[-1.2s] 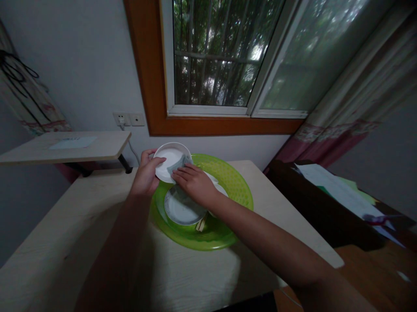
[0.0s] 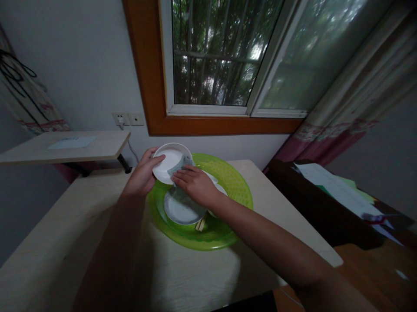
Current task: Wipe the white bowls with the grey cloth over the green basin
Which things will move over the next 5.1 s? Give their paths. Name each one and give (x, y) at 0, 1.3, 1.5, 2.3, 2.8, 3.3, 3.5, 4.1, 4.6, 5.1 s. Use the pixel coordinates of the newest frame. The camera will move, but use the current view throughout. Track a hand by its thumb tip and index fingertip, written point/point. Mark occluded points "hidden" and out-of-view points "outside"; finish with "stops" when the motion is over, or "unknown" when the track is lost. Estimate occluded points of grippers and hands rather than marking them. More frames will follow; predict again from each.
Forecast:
small white bowl: (172, 163) (166, 172) (168, 171) (167, 169) (170, 168) stops
grey cloth: (179, 168) (177, 169) (179, 168) (178, 169) (179, 168) (178, 168) (178, 166) (174, 170) (177, 169) (170, 176)
right hand: (178, 184)/(172, 180) (177, 186)/(176, 185) (178, 185)/(177, 184) (177, 186)/(174, 185) (177, 186)/(173, 183) (168, 199)/(170, 182) (169, 196)/(174, 179) (170, 197)/(165, 182) (174, 186)/(173, 177) (171, 194)/(168, 181)

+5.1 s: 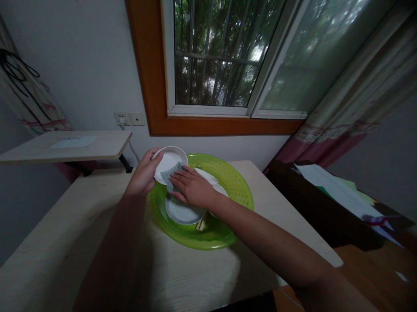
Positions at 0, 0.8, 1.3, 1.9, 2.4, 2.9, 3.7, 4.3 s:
small white bowl: (170, 166) (171, 167) (174, 166) (171, 166) (173, 166) (179, 168) (170, 166) (176, 163)
grey cloth: (171, 176) (175, 175) (168, 183) (176, 176) (171, 182) (172, 181) (175, 177) (185, 167)
left hand: (165, 153)/(163, 150) (166, 153)/(164, 151) (169, 155)/(168, 151) (166, 153)/(164, 151) (168, 154)/(166, 152) (174, 155)/(173, 153) (165, 152)/(164, 151) (166, 150)/(166, 151)
right hand: (172, 194)/(169, 181) (174, 191)/(174, 178) (172, 200)/(166, 183) (180, 185)/(176, 176) (174, 193)/(169, 183) (172, 190)/(173, 185) (180, 185)/(176, 184) (179, 182)/(172, 178)

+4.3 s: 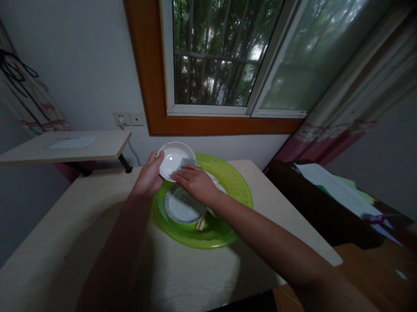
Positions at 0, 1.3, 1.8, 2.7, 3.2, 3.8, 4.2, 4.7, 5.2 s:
small white bowl: (176, 162) (177, 161) (168, 169) (174, 163) (167, 172) (172, 165) (174, 164) (167, 170) (177, 166)
grey cloth: (184, 166) (179, 173) (177, 173) (173, 176) (177, 174) (174, 176) (173, 176) (176, 173) (169, 179)
left hand: (165, 149)/(166, 151) (165, 150)/(165, 151) (164, 157)/(161, 151) (167, 155)/(162, 149) (163, 159)/(159, 157) (165, 151)/(162, 150) (166, 152)/(160, 152) (165, 156)/(164, 152) (169, 153)/(168, 150)
right hand: (178, 182)/(172, 178) (180, 182)/(176, 178) (179, 182)/(177, 183) (178, 184)/(173, 181) (179, 185)/(176, 185) (178, 183)/(175, 180) (176, 184)/(171, 180) (178, 184)/(176, 183) (170, 200)/(164, 180)

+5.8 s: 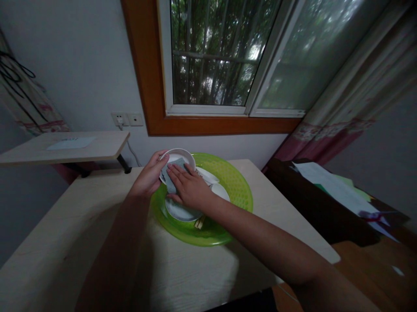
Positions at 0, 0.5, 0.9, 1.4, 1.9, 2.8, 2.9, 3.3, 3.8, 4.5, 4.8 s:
small white bowl: (178, 168) (173, 164) (180, 166) (180, 168) (175, 165) (169, 167) (166, 169) (167, 171) (177, 163) (166, 172) (171, 167)
left hand: (171, 155)/(169, 153) (165, 152)/(163, 151) (173, 155)/(170, 154) (176, 158)/(173, 155) (170, 155)/(166, 153) (163, 155)/(161, 152) (162, 157)/(160, 153) (165, 157)/(163, 155) (168, 151)/(164, 154) (164, 158)/(163, 154) (165, 153)/(164, 152)
right hand: (169, 196)/(167, 172) (170, 196)/(169, 179) (168, 198)/(164, 174) (171, 193)/(176, 168) (169, 199)/(171, 181) (178, 183)/(176, 183) (178, 183)/(177, 183) (178, 182)/(179, 182) (175, 184)/(170, 176) (176, 186)/(175, 185) (177, 185)/(174, 182)

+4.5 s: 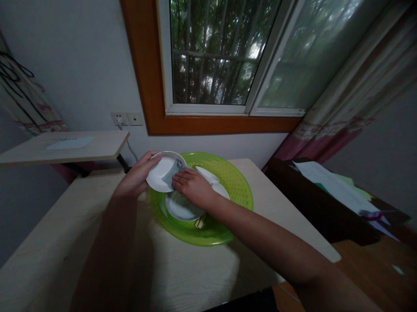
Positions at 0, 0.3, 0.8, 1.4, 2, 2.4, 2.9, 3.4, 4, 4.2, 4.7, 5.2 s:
small white bowl: (166, 172) (171, 167) (170, 166) (170, 168) (170, 167) (168, 171) (177, 166) (180, 170) (176, 166) stops
left hand: (164, 158)/(163, 154) (165, 152)/(164, 152) (162, 154)/(159, 154) (164, 154)/(163, 153) (163, 158)/(160, 155) (164, 157)/(164, 155) (169, 153)/(168, 154) (174, 157)/(173, 157) (169, 154)/(166, 154) stops
right hand: (176, 186)/(176, 185) (177, 185)/(174, 182) (176, 186)/(174, 183) (177, 186)/(175, 184) (176, 186)/(173, 184) (178, 187)/(175, 186) (166, 202)/(165, 177) (168, 197)/(171, 168) (167, 198)/(177, 182) (168, 201)/(168, 180) (166, 199)/(168, 181) (168, 196)/(169, 182)

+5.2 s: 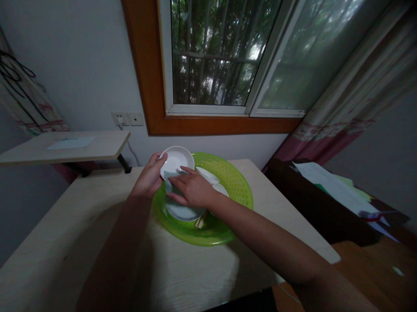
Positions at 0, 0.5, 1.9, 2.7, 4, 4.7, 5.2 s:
grey cloth: (171, 181) (171, 177) (174, 177) (175, 173) (178, 170) stops
right hand: (168, 196)/(170, 182) (176, 183)/(172, 178) stops

